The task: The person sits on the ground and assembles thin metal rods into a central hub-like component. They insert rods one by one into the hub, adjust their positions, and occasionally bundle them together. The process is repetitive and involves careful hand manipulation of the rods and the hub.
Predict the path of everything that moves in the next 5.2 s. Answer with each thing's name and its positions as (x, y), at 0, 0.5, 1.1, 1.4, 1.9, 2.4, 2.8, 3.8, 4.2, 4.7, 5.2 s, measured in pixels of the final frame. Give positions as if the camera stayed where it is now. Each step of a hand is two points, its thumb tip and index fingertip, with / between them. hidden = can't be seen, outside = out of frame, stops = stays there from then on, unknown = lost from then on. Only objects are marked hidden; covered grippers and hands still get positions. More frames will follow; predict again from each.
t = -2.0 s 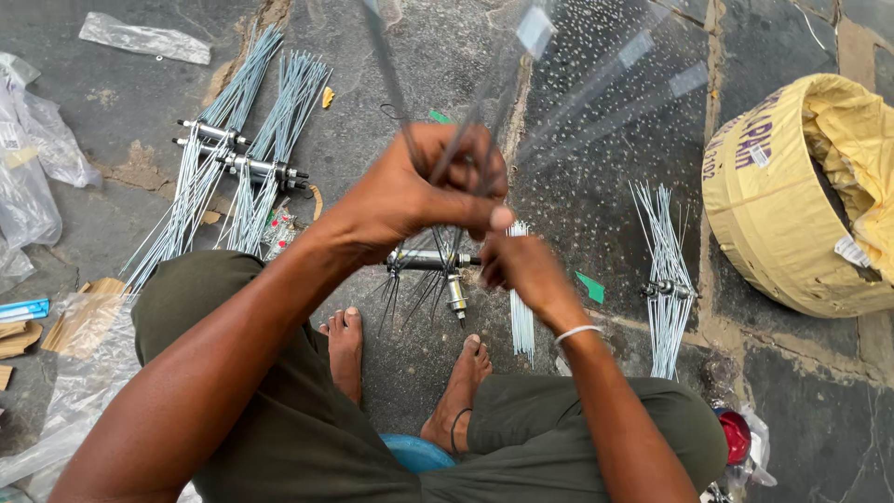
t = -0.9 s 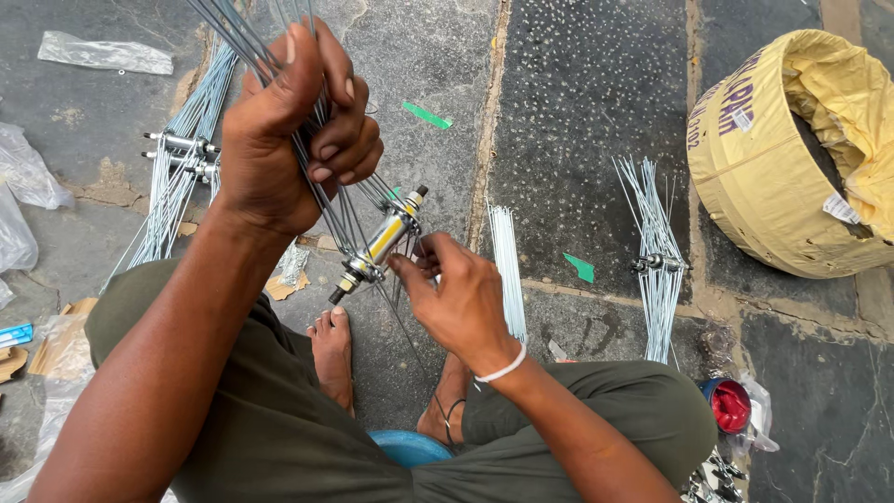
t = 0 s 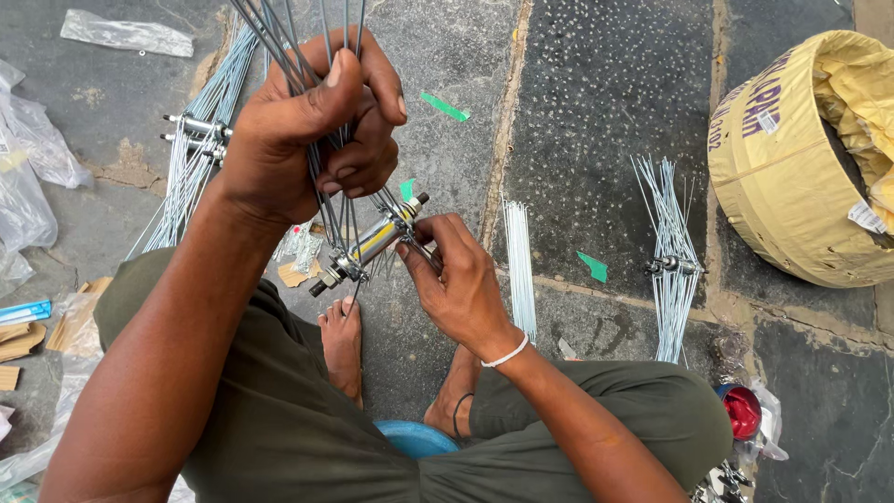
metal hub laced with spokes: (374, 240) (354, 232) (368, 239) (399, 264) (398, 239) (381, 271) (419, 293) (467, 177) (587, 264) (630, 246) (630, 261)
left hand: (335, 64)/(377, 133) (393, 116)/(414, 149) (420, 112)/(439, 150) (493, 210)/(508, 177) (334, 44)/(367, 86) (492, 285)/(478, 233) (345, 126)/(368, 105) (455, 42)/(457, 49) (590, 181)/(584, 187) (608, 123)/(597, 123) (426, 240)/(403, 241)
right hand: (403, 254)/(418, 243) (407, 264)/(419, 260) (549, 288)/(536, 269) (628, 213)/(628, 184) (419, 309)/(428, 301) (673, 245)/(700, 219) (483, 179)/(422, 224) (545, 291)/(566, 288) (601, 339)/(607, 349) (614, 306)/(623, 313) (577, 195)/(586, 190)

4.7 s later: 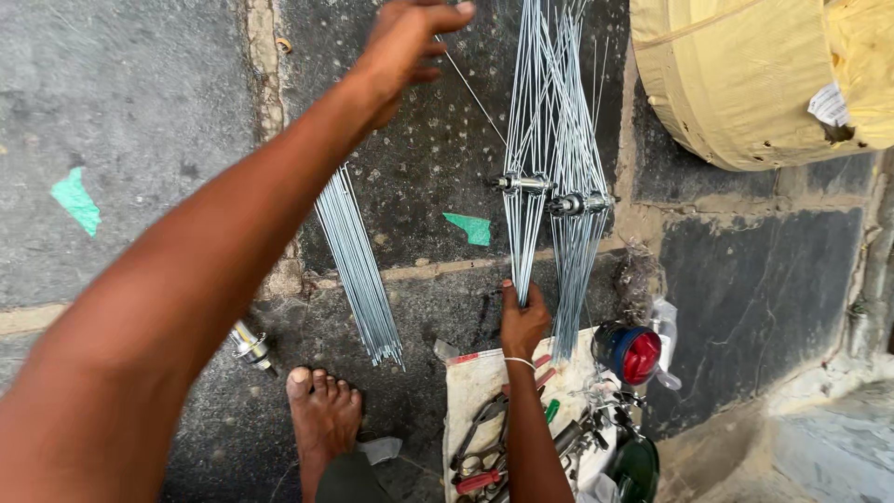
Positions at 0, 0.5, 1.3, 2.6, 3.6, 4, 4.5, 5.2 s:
metal hub laced with spokes: (522, 183) (519, 224) stops
metal hub with yellow label: (250, 345) (250, 345) (121, 472) hidden hidden outside outside outside
left hand: (454, 24)/(443, 7) (173, 302)/(134, 308) (89, 435)/(108, 416) unknown
right hand: (504, 282)/(516, 283) (437, 131)/(451, 118) (356, 244)/(371, 238) unknown

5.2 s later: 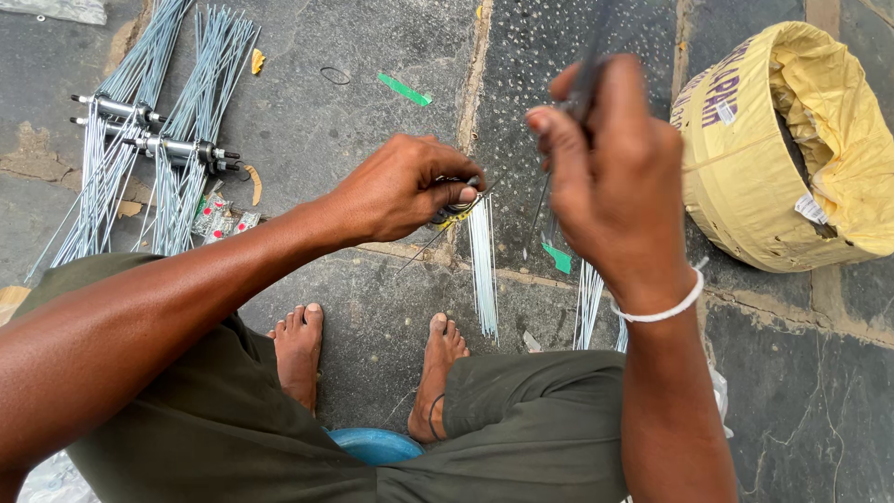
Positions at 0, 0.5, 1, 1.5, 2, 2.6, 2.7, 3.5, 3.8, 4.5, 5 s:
metal hub with yellow label: (455, 203) (444, 172) (444, 179) (439, 174) (438, 174) (435, 171) (435, 172) (428, 150) (431, 161) stops
handful of thin metal spokes: (584, 91) (685, 105) (659, 102) (627, 75) (501, 109) (645, 104) (640, 106) (629, 91) (621, 104) (600, 100) (485, 86)
left hand: (476, 195)/(481, 185) (466, 162)/(467, 147) (468, 167)/(468, 153) (471, 173)/(470, 157) (456, 160)/(462, 149) (464, 163)/(450, 154) (464, 164)/(451, 156) (443, 135)/(439, 130) (456, 150)/(442, 140) (462, 162)/(448, 151) (448, 149)/(455, 139)
right hand: (542, 118)/(556, 109) (669, 69)/(681, 75) (621, 85)/(637, 94) (558, 71)/(577, 77) (513, 119)/(515, 116) (626, 72)/(647, 85) (623, 71)/(645, 84) (570, 83)/(582, 82) (582, 82)/(607, 89) (558, 76)/(582, 88) (494, 123)/(500, 120)

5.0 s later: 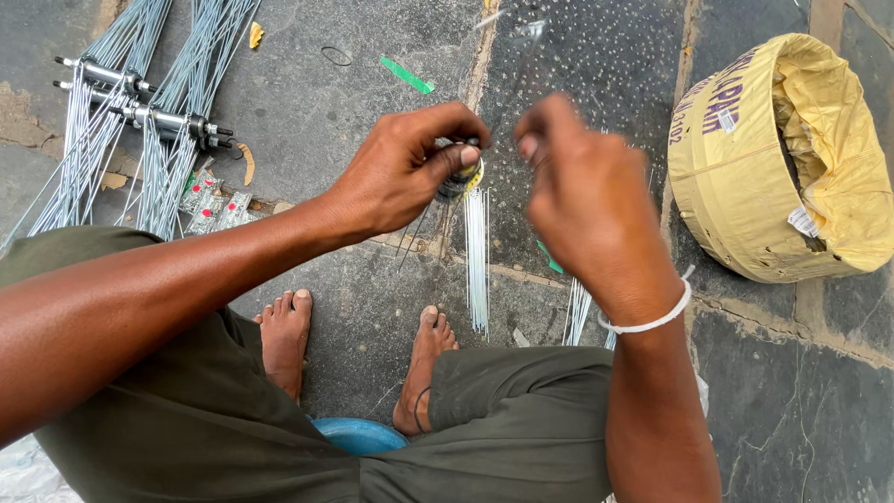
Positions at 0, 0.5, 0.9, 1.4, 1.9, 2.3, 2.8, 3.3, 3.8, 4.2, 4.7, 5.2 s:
metal hub with yellow label: (460, 169) (455, 167) (460, 178) (459, 182) (459, 181) (458, 184) (456, 183) (458, 178) (459, 181) (459, 184) (443, 124) (386, 34)
handful of thin metal spokes: (528, 98) (676, 132) (664, 118) (586, 109) (676, 124) (663, 118) (665, 127) (671, 132) (656, 125) hidden hidden hidden
left hand: (478, 155)/(485, 147) (482, 159)/(475, 146) (490, 183)/(483, 172) (487, 186)/(483, 172) (484, 180)/(485, 170) (486, 181)/(484, 172) (483, 180)/(484, 168) (480, 170)/(485, 159) (484, 178)/(488, 168) (477, 180)/(482, 170) (461, 91)/(462, 80) (398, 16)/(380, 9)
right hand: (533, 136)/(538, 133) (664, 108)/(677, 109) (615, 93)/(632, 105) (551, 127)/(566, 134) (660, 97)/(674, 102) (619, 95)/(638, 108) (612, 106)/(635, 116) (655, 108)/(677, 110) (622, 92)/(640, 96) (532, 167)/(527, 154) (530, 205)/(542, 198) (490, 249)/(490, 232)

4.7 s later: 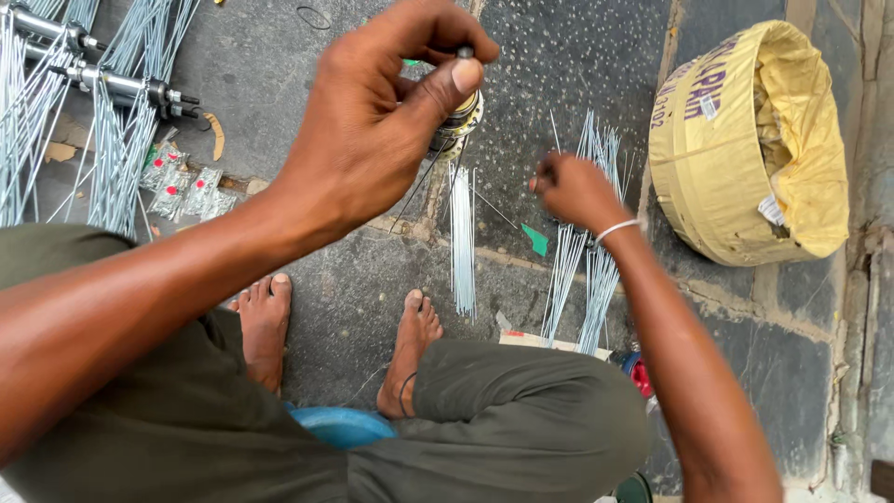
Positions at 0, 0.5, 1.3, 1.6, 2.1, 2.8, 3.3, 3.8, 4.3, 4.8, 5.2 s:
metal hub with yellow label: (453, 112) outside (409, 38) (445, 110) (477, 152) (481, 168) (482, 179) (479, 176) (479, 182) (474, 168) (472, 172)
handful of thin metal spokes: hidden hidden (495, 199) (767, 104) (829, 161) (817, 142) (751, 45) (827, 119) (706, 66) (789, 109) (771, 77)
left hand: (479, 71)/(479, 56) outside (458, 30)/outside (491, 90)/(495, 70) (513, 148)/(517, 126) (520, 163)/(525, 138) (509, 176)/(518, 155) (508, 173)/(517, 154) (508, 176)/(520, 155) (507, 160)/(517, 145) (503, 164)/(516, 150)
right hand: (528, 187)/(540, 180) (478, 226)/(479, 208) (489, 215)/(495, 217) (725, 107)/(744, 86) outside (889, 88)/outside (694, 70)/(693, 65) (837, 73)/(867, 73) (650, 71)/(663, 59) (760, 66)/(793, 83) (687, 39)/(713, 49)

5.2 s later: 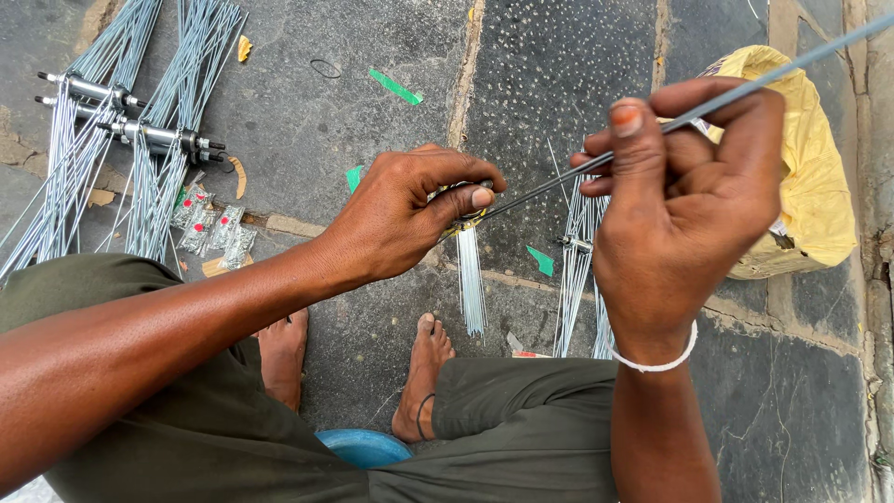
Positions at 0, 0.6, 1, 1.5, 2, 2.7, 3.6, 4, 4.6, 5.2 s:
metal hub with yellow label: (465, 207) (462, 189) (463, 183) (461, 179) (461, 179) (426, 121) (445, 130) (455, 150) (456, 158) (456, 162)
handful of thin metal spokes: (677, 123) (688, 215) (669, 195) (664, 194) (660, 186) hidden hidden hidden hidden hidden
handful of thin metal spokes: hidden hidden hidden hidden hidden hidden (715, 103) (668, 196) (646, 159) (655, 174)
left hand: (491, 199)/(501, 186) (488, 174)/(498, 161) (490, 173)/(498, 158) (488, 173)/(496, 155) (486, 170)/(493, 152) (458, 107)/(453, 94) (484, 113)/(485, 101) (495, 136)/(495, 120) (498, 145)/(501, 127) (498, 148)/(501, 133)
right hand: (613, 100)/(634, 105) (721, 182)/(748, 175) (622, 170)/(652, 182) (581, 174)/(615, 180) (550, 165)/(581, 159) (465, 250)/(481, 249) (701, 106)/(716, 98) (673, 152)/(709, 159) (576, 140)/(610, 135) (633, 138)/(674, 147)

